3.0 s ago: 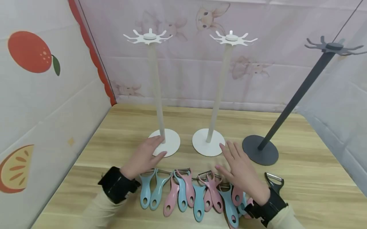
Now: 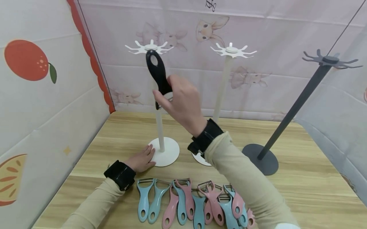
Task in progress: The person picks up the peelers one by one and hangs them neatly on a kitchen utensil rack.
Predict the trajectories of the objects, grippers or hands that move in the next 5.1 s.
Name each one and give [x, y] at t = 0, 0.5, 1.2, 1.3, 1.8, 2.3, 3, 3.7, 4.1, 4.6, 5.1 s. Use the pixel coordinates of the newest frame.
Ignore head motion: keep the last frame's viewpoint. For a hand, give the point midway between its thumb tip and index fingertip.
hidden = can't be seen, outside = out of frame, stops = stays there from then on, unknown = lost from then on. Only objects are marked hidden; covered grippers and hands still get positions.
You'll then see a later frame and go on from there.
black peeler: [160, 78] [156, 76] [151, 75] stops
pink peeler: [238, 204] [238, 204] [238, 204] [238, 204] [238, 204] [242, 201] [228, 176] [195, 104] [172, 69] [164, 73] [163, 74]
right hand: [159, 90] [153, 88] [183, 152] [192, 160] [227, 186] [234, 191] [223, 171] [188, 112] [166, 82] [163, 90] [184, 118]

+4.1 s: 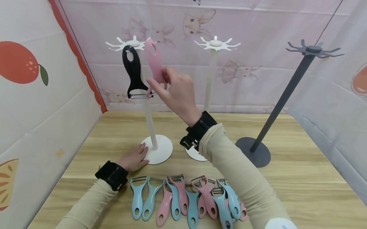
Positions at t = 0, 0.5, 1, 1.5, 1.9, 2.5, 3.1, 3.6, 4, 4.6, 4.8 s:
pink peeler: [155, 66] [149, 70] stops
pink peeler: [243, 212] [243, 212] [243, 212] [243, 212] [243, 212] [250, 205] [253, 199] [224, 164] [199, 128] [172, 68] [165, 61]
right hand: [151, 78] [149, 87] [171, 115] [206, 153] [234, 181] [241, 191] [245, 193] [216, 164] [194, 126] [168, 67] [162, 59]

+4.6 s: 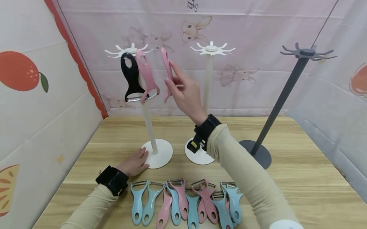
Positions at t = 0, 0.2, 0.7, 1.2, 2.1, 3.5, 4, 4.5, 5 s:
pink peeler: [169, 73] [162, 66] [153, 71] stops
light blue peeler: [234, 202] [234, 202] [234, 202] [234, 202] [234, 202] [232, 198] [206, 157] [187, 113] [171, 79]
right hand: [166, 72] [160, 65] [155, 73] [169, 107] [209, 188] [229, 190] [202, 159] [185, 111] [170, 78]

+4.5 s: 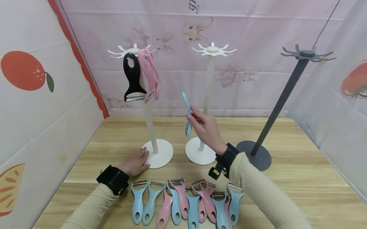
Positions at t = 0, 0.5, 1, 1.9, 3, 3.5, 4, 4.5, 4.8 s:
light blue peeler: [189, 113] [172, 79] [161, 62] [160, 79] stops
right hand: [186, 112] [171, 78] [162, 62] [160, 73] [201, 152] [231, 198] [229, 205] [229, 205] [234, 205]

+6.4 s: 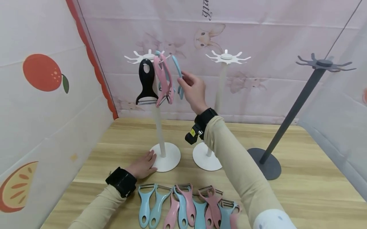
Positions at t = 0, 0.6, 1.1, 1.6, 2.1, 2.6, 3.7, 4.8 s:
light blue peeler: [179, 76] [162, 63] [155, 68] [155, 75] stops
light blue peeler: [145, 205] [145, 205] [145, 205] [145, 205] [145, 205] [145, 205] [146, 208] [164, 181]
left hand: [153, 161] [154, 162] [155, 161] [154, 161] [154, 161] [154, 161] [146, 201] [162, 178]
right hand: [176, 76] [162, 65] [159, 68] [165, 92] [178, 119] [206, 153] [212, 165] [211, 165]

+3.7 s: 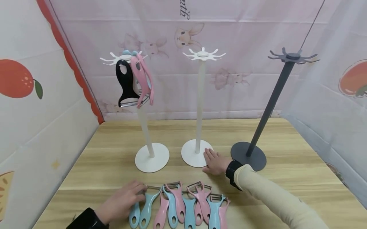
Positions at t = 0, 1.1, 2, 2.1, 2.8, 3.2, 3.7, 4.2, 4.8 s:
light blue peeler: [135, 209] [151, 181] [192, 84] [192, 82] [204, 76] stops
left hand: [135, 202] [149, 177] [191, 90] [191, 87] [201, 84] [195, 89] [189, 129] [168, 185] [171, 198]

